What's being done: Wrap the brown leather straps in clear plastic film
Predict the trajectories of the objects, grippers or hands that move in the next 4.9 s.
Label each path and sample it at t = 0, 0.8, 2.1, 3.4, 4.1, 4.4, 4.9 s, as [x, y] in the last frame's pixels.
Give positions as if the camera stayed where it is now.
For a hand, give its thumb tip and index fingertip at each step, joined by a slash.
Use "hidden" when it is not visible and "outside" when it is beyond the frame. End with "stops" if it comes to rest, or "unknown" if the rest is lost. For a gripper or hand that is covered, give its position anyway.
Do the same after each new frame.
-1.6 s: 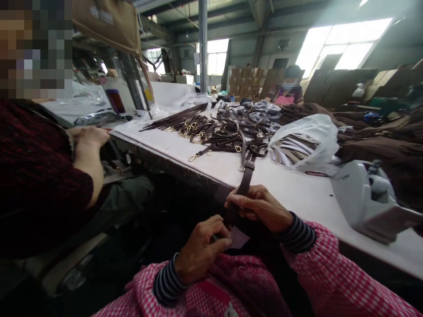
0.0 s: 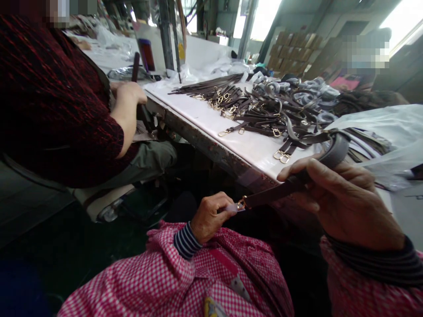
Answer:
clear plastic film sleeve: [234, 208] [244, 225] [255, 217] [265, 216] [256, 221] [261, 226] [259, 218]
brown leather strap with gold buckle: [336, 148] [327, 160] [335, 168] [335, 179] [344, 179] [342, 175] [340, 172]
left hand: [238, 209]/[238, 216] [248, 236]/[249, 230] [267, 227]/[256, 221] [274, 251]/[274, 226] [263, 235]/[255, 246] [270, 241]/[258, 254] [279, 244]/[251, 236]
right hand: [306, 161]/[294, 174] [311, 174]/[298, 182] [301, 180]/[287, 189] [296, 199]/[281, 204] [325, 184]/[311, 183] [320, 186]/[308, 186] [310, 178]/[304, 184]

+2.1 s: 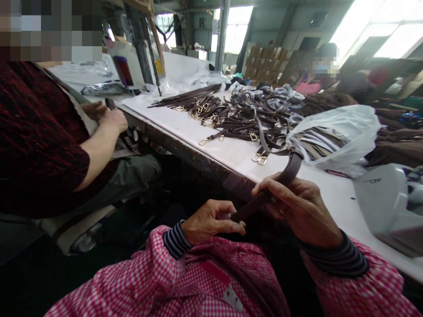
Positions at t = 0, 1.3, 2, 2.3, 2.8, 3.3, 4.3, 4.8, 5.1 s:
clear plastic film sleeve: [235, 222] [245, 219] [238, 225] [243, 229] [241, 222] [241, 221] [242, 218] [251, 219] [244, 226]
brown leather strap with gold buckle: [291, 167] [291, 177] [297, 175] [294, 173] [293, 170] [293, 168] [292, 187] [290, 192] [296, 192]
left hand: [246, 230]/[238, 225] [254, 253]/[255, 228] [244, 239]/[240, 251] [251, 244]/[243, 258] [259, 245]/[234, 241] [258, 244]/[242, 246] [271, 239]/[252, 240] [276, 253]/[275, 217] [251, 262]/[244, 242]
right hand: [267, 181]/[258, 191] [265, 199]/[256, 205] [286, 182]/[278, 182] [281, 185]/[275, 185] [275, 179]/[273, 184] [274, 179]/[272, 185] [285, 199]/[271, 202] [275, 212]/[273, 199] [291, 200]/[283, 207]

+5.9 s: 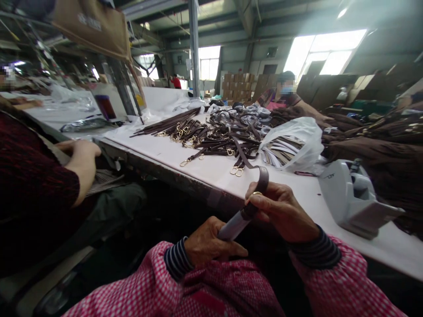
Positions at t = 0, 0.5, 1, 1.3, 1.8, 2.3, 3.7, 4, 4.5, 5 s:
clear plastic film sleeve: [233, 227] [249, 183] [224, 235] [224, 242] [216, 208] [225, 225] hidden [220, 240] [221, 231] [198, 230]
brown leather strap with gold buckle: [260, 189] [286, 141] [279, 174] [279, 178] [275, 177] [269, 177] [239, 193] [243, 183] [252, 165] [237, 178]
left hand: [249, 256]/[228, 258] [274, 211]/[250, 221] [248, 223]/[226, 249] [241, 219]/[230, 257] [226, 204]/[218, 215] [252, 233]/[237, 238] [210, 217]/[213, 240] [213, 212]/[224, 213] [226, 193]/[227, 207] [214, 184]/[214, 197]
right hand: [249, 197]/[250, 206] [280, 152]/[275, 160] [270, 174]/[263, 182] [267, 185]/[260, 190] [258, 179]/[256, 187] [250, 192]/[250, 198] [221, 211]/[198, 224] [245, 152]/[220, 173] [248, 131]/[221, 149] [241, 135]/[211, 148]

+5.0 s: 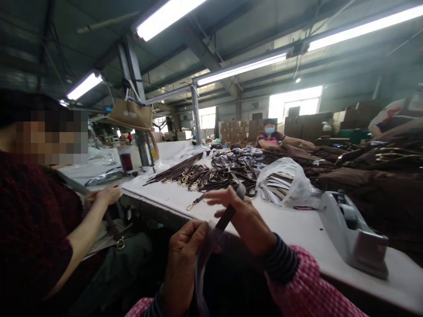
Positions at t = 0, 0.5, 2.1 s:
clear plastic film sleeve: [202, 264] [186, 261] [188, 232]
brown leather strap with gold buckle: [227, 216] [213, 221] [199, 182]
left hand: [211, 222]/[214, 234] [194, 220]/[196, 238] [204, 138]/[206, 149]
right hand: [224, 186]/[208, 195] [220, 189]/[201, 202] [201, 119]/[183, 132]

